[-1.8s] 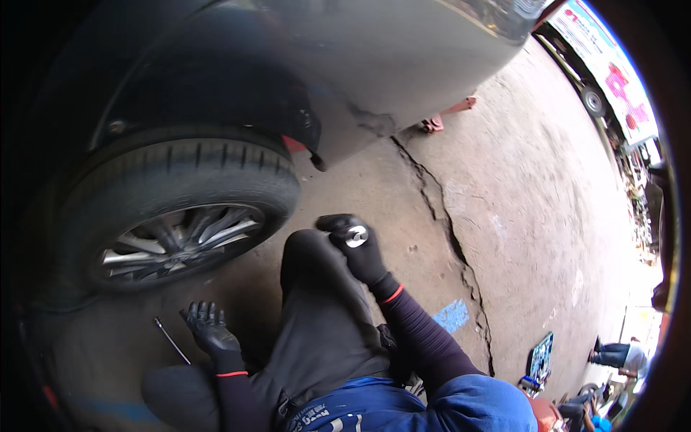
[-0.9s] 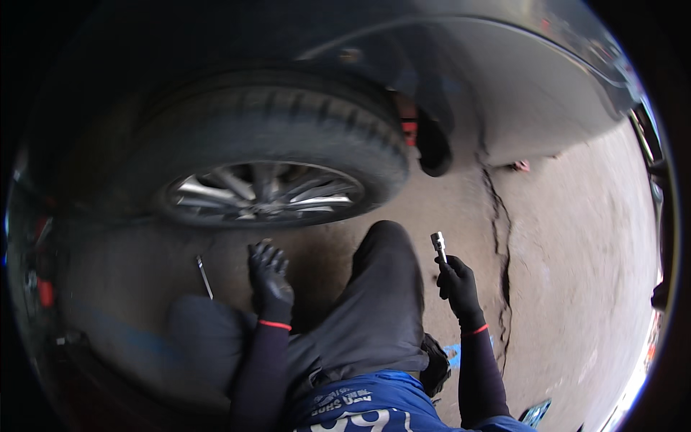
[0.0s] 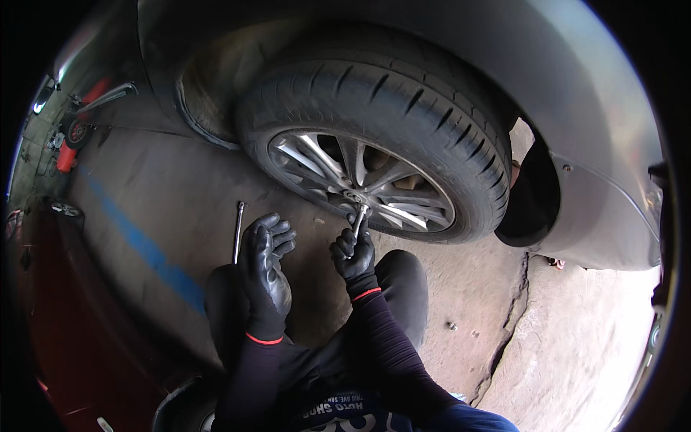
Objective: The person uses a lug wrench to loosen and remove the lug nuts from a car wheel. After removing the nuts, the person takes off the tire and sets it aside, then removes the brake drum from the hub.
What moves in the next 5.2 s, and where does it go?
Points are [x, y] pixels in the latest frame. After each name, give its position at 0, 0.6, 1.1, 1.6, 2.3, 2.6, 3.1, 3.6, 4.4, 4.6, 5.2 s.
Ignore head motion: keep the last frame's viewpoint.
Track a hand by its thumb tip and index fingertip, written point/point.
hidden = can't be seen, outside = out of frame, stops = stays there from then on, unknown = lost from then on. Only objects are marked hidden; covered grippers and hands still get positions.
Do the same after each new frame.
left hand: [258, 232]/[274, 219] [285, 221]/[291, 215] [353, 223]/[346, 228] [365, 227]/[363, 233] [361, 230]/[361, 232] [355, 223]/[359, 224] [359, 217]/[362, 221] [356, 220]/[356, 221] [356, 227]/[353, 230] [355, 223]/[355, 226] [353, 222]/[355, 223]
right hand: [366, 223]/[353, 216] [376, 226]/[364, 220] [367, 244]/[351, 242] [361, 251]/[357, 253] [345, 244]/[346, 257] [359, 242]/[341, 243] [343, 240]/[336, 242] [345, 239]/[347, 244] [342, 242]/[348, 248] [344, 242]/[339, 243] [343, 240]/[338, 243]

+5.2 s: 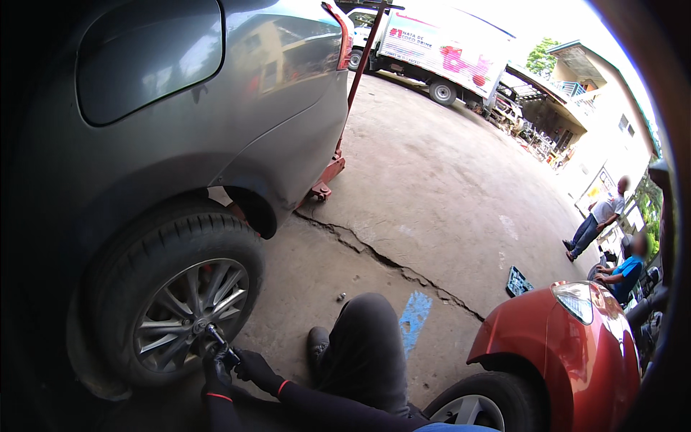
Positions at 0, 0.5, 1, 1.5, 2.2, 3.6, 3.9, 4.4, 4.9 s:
chrome socket wrench with extension: [222, 342] [225, 342] [225, 344] [223, 341] [224, 341] [237, 349] [272, 347] [314, 336] [214, 352]
chrome lug nut: hidden hidden hidden hidden hidden [225, 332] [278, 328] [332, 324] [332, 324]
left hand: [222, 345]/[224, 344] [222, 344]/[225, 346] [225, 341]/[228, 345] [225, 344]/[228, 346] [226, 346]/[229, 346] [245, 358]/[244, 350] [261, 358]/[251, 348] [252, 354]/[247, 349] [214, 364]/[216, 361]
right hand: [232, 356]/[235, 362] [232, 362]/[239, 362] [237, 352]/[241, 361] [233, 357]/[241, 362] [238, 351]/[236, 364] [240, 350]/[242, 348] [267, 342]/[266, 343] [320, 333]/[319, 335] [223, 363]/[225, 363]

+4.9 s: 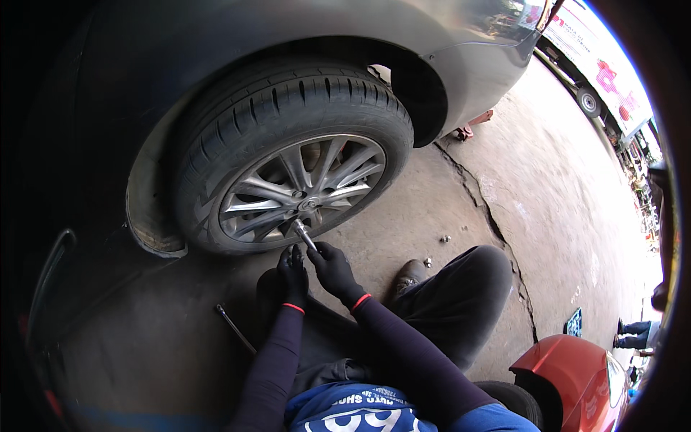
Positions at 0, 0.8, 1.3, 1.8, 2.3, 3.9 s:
left hand: [296, 249]/[297, 247] [283, 251]/[286, 251] [301, 233]/[302, 233] [299, 235]/[302, 234] [301, 239]/[307, 235] [295, 238]/[300, 240]
right hand: [311, 252]/[312, 253] [308, 237]/[304, 234] [310, 248]/[310, 244] [304, 256]/[304, 263] stops

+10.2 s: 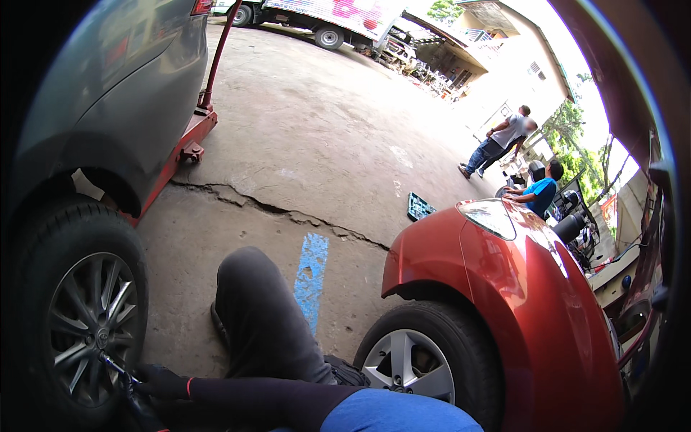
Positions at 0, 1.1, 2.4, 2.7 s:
chrome socket wrench with extension: [120, 369] [171, 323] [224, 297] [219, 288]
chrome lug nut: hidden [167, 303] [226, 287] [223, 279]
left hand: [133, 376]/[134, 365] [154, 343]/[161, 340] [156, 357]/[160, 356] [158, 354]/[162, 354]
right hand: [138, 387]/[136, 377] [171, 347]/[174, 347] [219, 317]/[220, 314] [206, 293]/[203, 298]

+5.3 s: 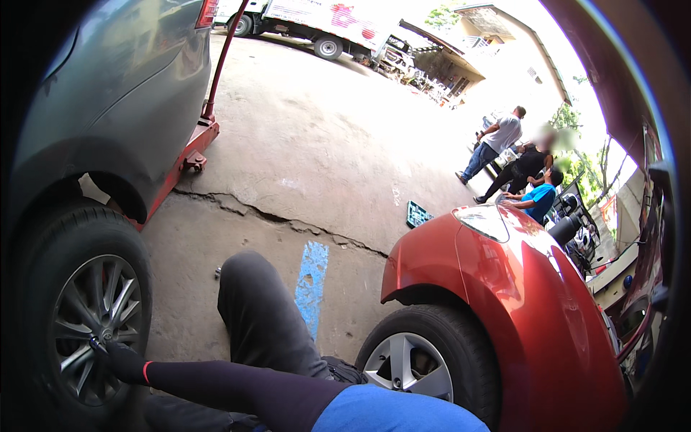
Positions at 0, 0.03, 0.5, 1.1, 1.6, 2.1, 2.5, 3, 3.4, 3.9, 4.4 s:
right hand: [101, 347]/[107, 352] [101, 348]/[107, 357] [110, 357]/[105, 346] [121, 357]/[123, 359] [125, 363]/[119, 350] [127, 366]/[121, 348] [122, 360]/[125, 367] [126, 362]/[125, 368] [130, 368]/[125, 355] [130, 368]/[121, 351] [126, 370]/[120, 351]

